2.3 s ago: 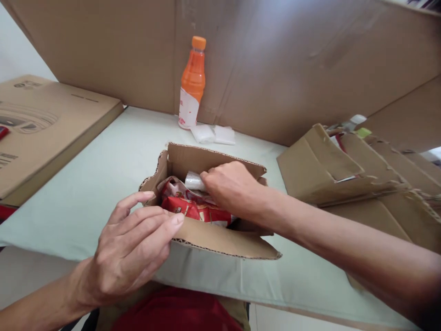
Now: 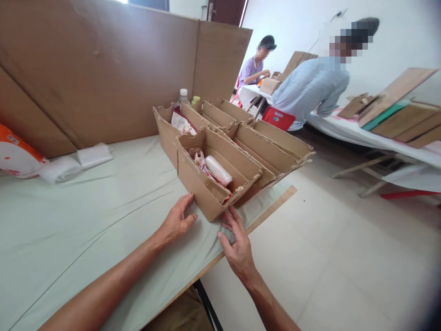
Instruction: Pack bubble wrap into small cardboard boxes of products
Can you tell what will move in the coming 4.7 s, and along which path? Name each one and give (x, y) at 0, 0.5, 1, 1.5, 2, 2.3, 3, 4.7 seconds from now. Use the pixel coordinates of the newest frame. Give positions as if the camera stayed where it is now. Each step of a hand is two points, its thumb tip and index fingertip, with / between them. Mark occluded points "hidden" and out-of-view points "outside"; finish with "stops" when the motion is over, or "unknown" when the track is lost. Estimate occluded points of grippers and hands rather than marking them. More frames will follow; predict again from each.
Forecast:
rolled bubble wrap piece: (218, 170) (218, 170) (218, 170) (218, 170) (218, 170) (218, 170) (219, 154) hidden
curled bubble wrap piece: hidden hidden hidden hidden hidden (270, 131) (151, 231) hidden
left hand: (196, 215)/(195, 193) (202, 306)/(220, 281) (205, 302)/(220, 279) (205, 298)/(218, 278) (203, 298)/(219, 280) (190, 238)/(186, 201) (154, 235)/(161, 216) (144, 195)/(136, 169)
right hand: (220, 229)/(222, 210) (291, 174)/(281, 164) (230, 153)/(226, 148) (228, 158)/(230, 161) (233, 165)/(232, 166) (286, 100)/(275, 100) (219, 149)/(214, 141) (267, 89)/(264, 85)

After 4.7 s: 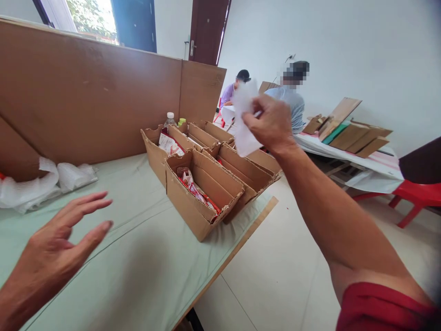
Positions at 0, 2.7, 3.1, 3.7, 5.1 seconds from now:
bunch of bubble wrap pieces: (246, 118) (142, 250) (102, 265) (108, 238) hidden
left hand: (130, 223)/(122, 195) (126, 247)/(134, 231) (98, 263)/(103, 256) (79, 244)/(105, 233) unknown
right hand: (238, 121)/(235, 117) (162, 159)/(158, 163) (197, 149)/(199, 149) (146, 155)/(145, 162) (70, 127)/(78, 134)

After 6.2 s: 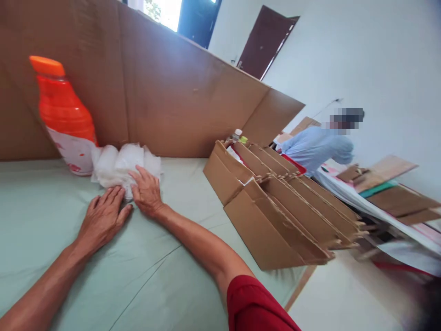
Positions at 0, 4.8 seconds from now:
left hand: (128, 204)/(124, 189) outside
right hand: (132, 186)/(128, 173) (209, 222)/(201, 218)

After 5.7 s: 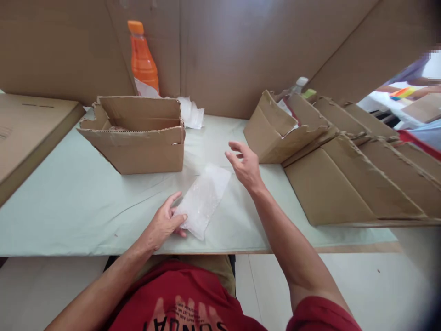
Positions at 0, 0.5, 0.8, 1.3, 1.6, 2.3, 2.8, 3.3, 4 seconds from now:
small bubble wrap sheet: (203, 200) (204, 195) (207, 187) (209, 182) (201, 195) (195, 203) (190, 208) (194, 160) (149, 128)
left hand: (190, 212)/(180, 192) (192, 209)/(196, 213) (192, 210)/(192, 190) (191, 206)/(200, 205) (192, 206)/(201, 203) (184, 211)/(192, 203) (182, 209)/(177, 189) (158, 185)/(160, 167) (150, 181)/(152, 166)
right hand: (226, 152)/(226, 144) (216, 228)/(207, 198) (213, 202)/(208, 189) (208, 215)/(206, 205) (216, 218)/(212, 209) (208, 217)/(203, 206) (200, 215)/(198, 209) (203, 167)/(203, 169) (162, 120)/(161, 125)

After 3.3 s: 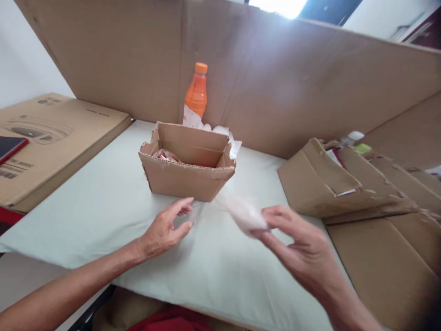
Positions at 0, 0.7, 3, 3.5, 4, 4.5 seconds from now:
small cardboard box with red snack packets: (187, 164) (187, 164) hidden (103, 98) stops
small bubble wrap sheet: (243, 213) (189, 157) hidden hidden hidden hidden
left hand: (189, 221)/(193, 200) (177, 210)/(182, 194) unknown
right hand: (255, 226)/(252, 227) (204, 153)/(201, 157) (160, 176)/(156, 165) (147, 182)/(148, 178) (178, 253)/(180, 245) (329, 173)/(341, 187)

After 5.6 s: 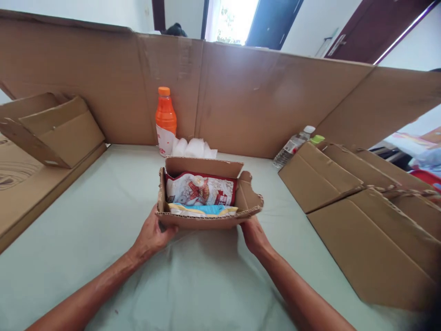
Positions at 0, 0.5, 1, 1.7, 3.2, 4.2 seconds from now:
small cardboard box with white and blue packets: (205, 196) (197, 200) (192, 199) (170, 182) (176, 173) (176, 173)
long bubble wrap sheet: hidden (198, 150) (224, 136) (234, 184) (235, 207) (240, 204)
left hand: (177, 224)/(172, 204) (166, 220)/(163, 211) (165, 220)/(162, 216) (162, 209)/(151, 202) (215, 242)/(227, 231) (220, 229)/(233, 225)
right hand: (238, 207)/(228, 206) (203, 160)/(198, 148) (237, 135)/(239, 147) (215, 216)/(211, 196) (234, 192)/(234, 181) (231, 200)/(226, 195)

